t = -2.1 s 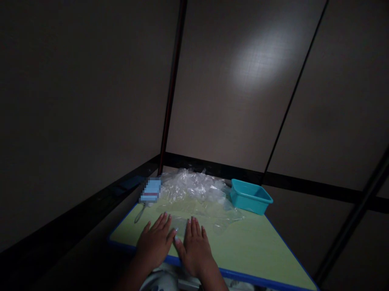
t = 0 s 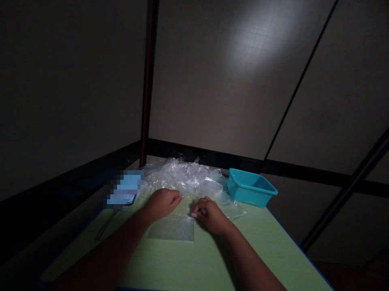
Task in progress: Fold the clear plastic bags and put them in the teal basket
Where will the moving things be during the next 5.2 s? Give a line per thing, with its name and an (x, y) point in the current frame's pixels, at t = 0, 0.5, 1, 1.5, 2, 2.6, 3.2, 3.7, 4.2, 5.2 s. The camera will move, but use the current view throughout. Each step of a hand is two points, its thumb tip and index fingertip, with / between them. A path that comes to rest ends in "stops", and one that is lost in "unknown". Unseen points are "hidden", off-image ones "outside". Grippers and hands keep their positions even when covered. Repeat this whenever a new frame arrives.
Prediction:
folded clear plastic bag: (172, 228) (172, 231) (171, 232) (171, 232) (171, 233) (173, 230) (173, 233) (172, 233) (173, 230) (185, 211)
left hand: (181, 196)/(175, 205) (190, 203)/(184, 220) (189, 204)/(189, 220) (189, 205)/(191, 219) (190, 207)/(193, 218) (190, 204)/(195, 208) (189, 199)/(190, 212) (189, 201)/(190, 215) (191, 203)/(191, 201) (191, 203)/(198, 204)
right hand: (195, 213)/(193, 216) (194, 216)/(195, 217) (203, 198)/(199, 207) (199, 203)/(197, 213) (198, 208)/(198, 216) (196, 219)/(197, 220) (200, 218)/(197, 219) (195, 221)/(197, 225) (195, 228)/(199, 233) (204, 192)/(205, 200)

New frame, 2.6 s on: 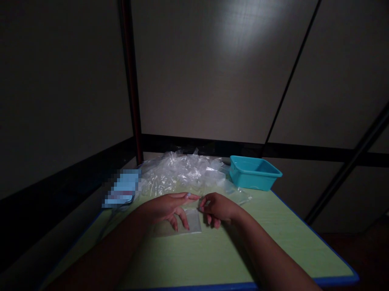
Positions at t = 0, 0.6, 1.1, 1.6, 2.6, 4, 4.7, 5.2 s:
folded clear plastic bag: (178, 223) (179, 226) (178, 227) (177, 223) (187, 204) (191, 213) (200, 210) (200, 209)
left hand: (191, 197)/(198, 199) (190, 191)/(193, 204) (191, 193)/(194, 207) (193, 196)/(193, 193) (193, 195)/(201, 195) (181, 185)/(180, 193) (200, 233)/(202, 220) (199, 228)/(202, 220)
right hand: (200, 211)/(201, 211) (204, 209)/(202, 211) (199, 212)/(201, 217) (200, 219)/(204, 224) (206, 183)/(208, 191) (203, 195)/(208, 199) (207, 199)/(208, 201) (206, 194)/(209, 199)

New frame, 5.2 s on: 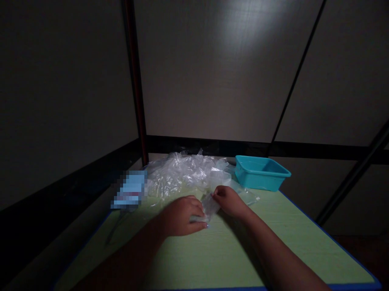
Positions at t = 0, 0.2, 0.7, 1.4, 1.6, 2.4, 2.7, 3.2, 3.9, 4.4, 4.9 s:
folded clear plastic bag: (207, 210) (208, 209) (210, 207) (211, 207) (210, 207) (205, 209) (205, 206) (204, 208) (201, 206) stops
left hand: (207, 229)/(210, 221) (206, 228)/(210, 220) (207, 227)/(214, 215) (206, 226)/(214, 215) (205, 226)/(214, 214) (206, 227)/(215, 219) (205, 225)/(214, 218) (204, 211)/(204, 214) (194, 197)/(195, 196) (195, 200)/(197, 198) (193, 201)/(196, 199)
right hand: (213, 195)/(215, 199) (212, 193)/(216, 197) (213, 190)/(216, 194) (217, 197)/(218, 204) (216, 196)/(219, 204) (213, 223)/(206, 196) (210, 219)/(204, 193) (212, 215)/(203, 194) stops

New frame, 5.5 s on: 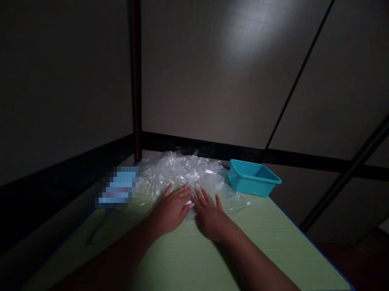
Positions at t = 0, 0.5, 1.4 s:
right hand: (200, 217)/(191, 195) (199, 217)/(191, 197) (204, 206)/(203, 210)

